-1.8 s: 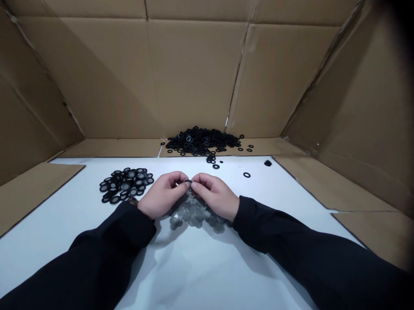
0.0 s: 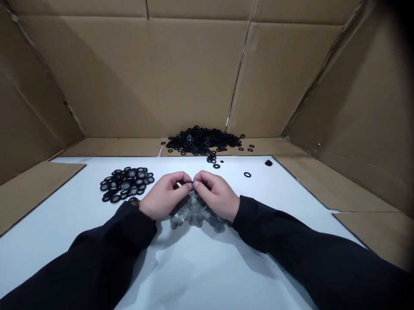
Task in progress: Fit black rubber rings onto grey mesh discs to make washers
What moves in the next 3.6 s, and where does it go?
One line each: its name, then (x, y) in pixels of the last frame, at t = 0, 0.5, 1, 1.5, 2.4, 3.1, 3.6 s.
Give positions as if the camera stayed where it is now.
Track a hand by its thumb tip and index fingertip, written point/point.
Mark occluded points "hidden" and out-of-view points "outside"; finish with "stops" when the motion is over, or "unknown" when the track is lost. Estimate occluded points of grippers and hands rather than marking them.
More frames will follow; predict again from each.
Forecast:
right hand: (195, 184)/(195, 189) (195, 181)/(194, 186) (195, 187)/(198, 192) (194, 183)/(194, 189) (194, 182)/(194, 186) (194, 185)/(192, 184) (194, 193)/(184, 185)

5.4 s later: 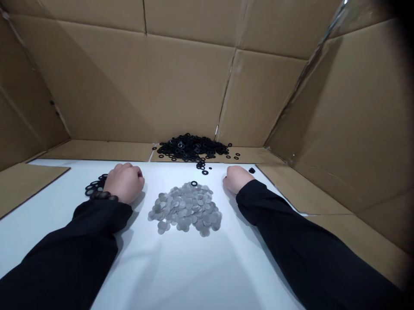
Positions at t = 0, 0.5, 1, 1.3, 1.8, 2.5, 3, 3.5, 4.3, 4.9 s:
black rubber ring: hidden (189, 182) (177, 183) (176, 182) (180, 186) (179, 183) (178, 183) (180, 186) stops
left hand: (140, 176)/(141, 180) (171, 181)/(172, 182) (180, 181)/(176, 187) (179, 182)/(176, 188) (182, 185)/(180, 191) (182, 184)/(179, 187) (179, 186)/(178, 181) (183, 189)/(182, 183) stops
right hand: (225, 179)/(225, 178) (190, 180)/(192, 183) (186, 193)/(182, 190) (186, 186)/(184, 188) (180, 189)/(183, 180) (189, 179)/(188, 175) (186, 182)/(185, 175) (180, 186)/(185, 177) (178, 194)/(183, 188) (176, 191)/(184, 190)

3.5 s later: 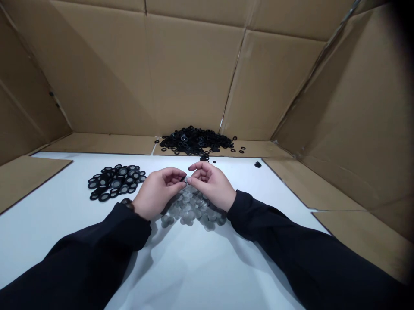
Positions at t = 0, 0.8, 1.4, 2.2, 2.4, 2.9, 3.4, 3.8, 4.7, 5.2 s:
left hand: (188, 183)/(187, 177) (189, 182)/(189, 178) (187, 181)/(186, 178) (189, 176)/(186, 175) (190, 176)/(186, 183) (189, 172)/(186, 181) (189, 171)/(184, 182) (189, 180)/(185, 187) (187, 174)/(183, 181) (189, 173)/(183, 182)
right hand: (186, 180)/(190, 171) (183, 188)/(188, 182) (181, 185)/(189, 184) (182, 179)/(186, 181) (183, 178)/(187, 182) (184, 177)/(187, 181) (182, 178)/(186, 183) (184, 180)/(189, 187) (183, 176)/(185, 182) (185, 174)/(188, 179)

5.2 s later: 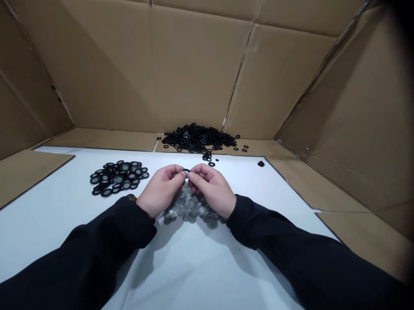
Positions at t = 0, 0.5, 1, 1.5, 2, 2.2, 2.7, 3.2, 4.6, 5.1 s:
left hand: (191, 172)/(185, 181) (191, 175)/(186, 180) (191, 173)/(188, 178) (187, 182)/(184, 186) (188, 168)/(185, 175) (192, 174)/(188, 180) (189, 173)/(186, 177) (192, 177)/(188, 182) stops
right hand: (187, 173)/(190, 178) (187, 176)/(190, 180) (185, 179)/(187, 182) (185, 185)/(188, 186) (184, 175)/(188, 179) (188, 173)/(189, 177) (186, 176)/(187, 180) (189, 173)/(189, 180) (191, 181)/(193, 185) (192, 180)/(193, 182)

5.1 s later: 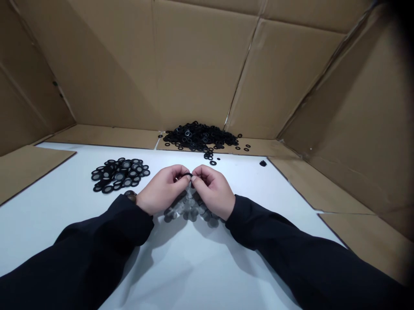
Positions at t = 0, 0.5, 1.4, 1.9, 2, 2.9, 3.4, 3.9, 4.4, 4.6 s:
left hand: (193, 178)/(192, 182) (195, 175)/(192, 179) (191, 170)/(188, 173) (190, 177)/(189, 183) (191, 174)/(189, 179) (193, 175)/(189, 180) (192, 176)/(188, 180) (193, 182)/(194, 185) (193, 184)/(194, 188) (193, 185)/(189, 191)
right hand: (192, 178)/(193, 181) (193, 175)/(193, 180) (189, 175)/(190, 176) (190, 180)/(192, 186) (190, 178)/(192, 184) (190, 178)/(192, 182) (188, 186)/(189, 177) (190, 191)/(182, 175) (192, 192)/(182, 178) (188, 191)/(188, 179)

